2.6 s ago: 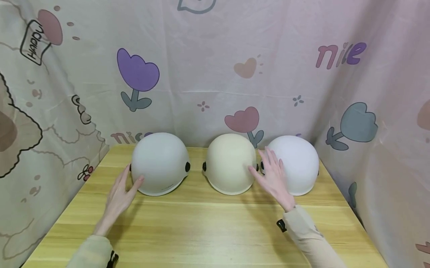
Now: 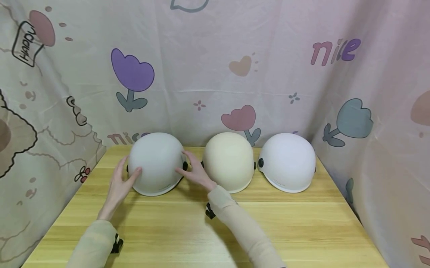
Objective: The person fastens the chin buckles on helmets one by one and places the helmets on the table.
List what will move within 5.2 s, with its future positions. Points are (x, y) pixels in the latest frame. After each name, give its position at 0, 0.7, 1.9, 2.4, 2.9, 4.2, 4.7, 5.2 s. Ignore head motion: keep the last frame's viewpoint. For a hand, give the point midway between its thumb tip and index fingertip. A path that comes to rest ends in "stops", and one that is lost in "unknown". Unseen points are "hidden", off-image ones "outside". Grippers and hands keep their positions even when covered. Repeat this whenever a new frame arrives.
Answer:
light gray helmet: (157, 164) (157, 165) (158, 170) (160, 169) (161, 166) (168, 160) (168, 161) (167, 168)
left hand: (126, 162) (130, 163) (131, 165) (133, 163) (135, 157) (148, 147) (146, 144) (156, 143)
right hand: (174, 161) (170, 160) (170, 160) (172, 158) (176, 156) (177, 147) (176, 147) (172, 151)

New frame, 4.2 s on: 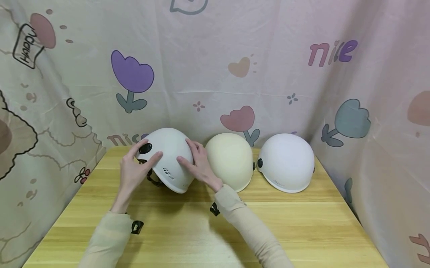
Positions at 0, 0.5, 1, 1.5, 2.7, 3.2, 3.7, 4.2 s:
light gray helmet: (167, 160) (168, 162) (166, 168) (165, 169) (167, 172) (165, 167) stops
left hand: (148, 148) (146, 145) (156, 144) (150, 144) (146, 155) (144, 160) (140, 161) (134, 160)
right hand: (177, 148) (175, 147) (171, 151) (172, 151) (169, 154) (175, 156) (178, 160) (180, 163)

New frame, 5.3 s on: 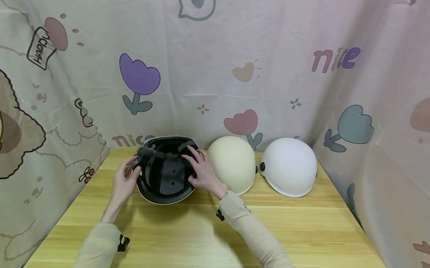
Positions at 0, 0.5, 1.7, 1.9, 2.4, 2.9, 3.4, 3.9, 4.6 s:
right hand: (182, 166) (181, 165) (175, 165) (174, 164) (181, 165) (177, 166) (182, 158) (181, 154) (177, 176)

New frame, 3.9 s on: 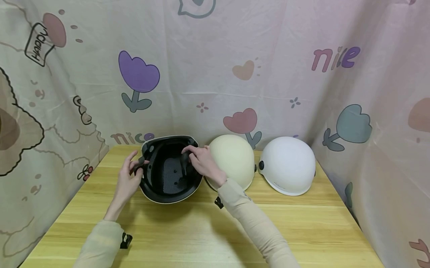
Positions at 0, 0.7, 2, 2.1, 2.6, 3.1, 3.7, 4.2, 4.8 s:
left hand: (133, 159) (134, 159) (134, 159) (135, 159) (135, 161) (121, 152) (121, 156) (136, 158) (143, 163)
right hand: (180, 152) (176, 175) (174, 162) (174, 163) (178, 157) (178, 159) (178, 160) (182, 158) (178, 161)

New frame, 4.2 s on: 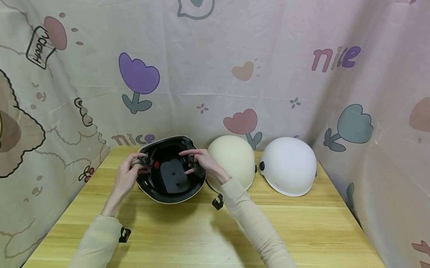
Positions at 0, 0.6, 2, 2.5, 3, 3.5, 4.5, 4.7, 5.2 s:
left hand: (137, 159) (143, 164) (149, 163) (150, 162) (149, 164) (154, 164) (156, 169) stops

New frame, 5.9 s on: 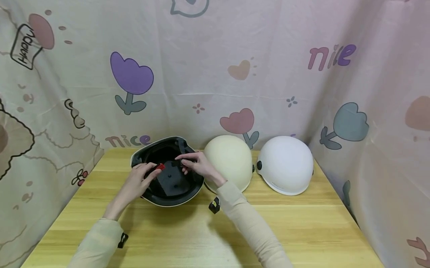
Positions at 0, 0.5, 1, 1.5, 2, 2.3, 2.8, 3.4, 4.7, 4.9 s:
left hand: (154, 172) (153, 173) (155, 175) (156, 175) (158, 177) (158, 177) (158, 173) (143, 171) (127, 166) (126, 167)
right hand: (173, 161) (173, 162) (170, 163) (171, 164) (167, 168) (165, 169) (173, 163) (188, 160) stops

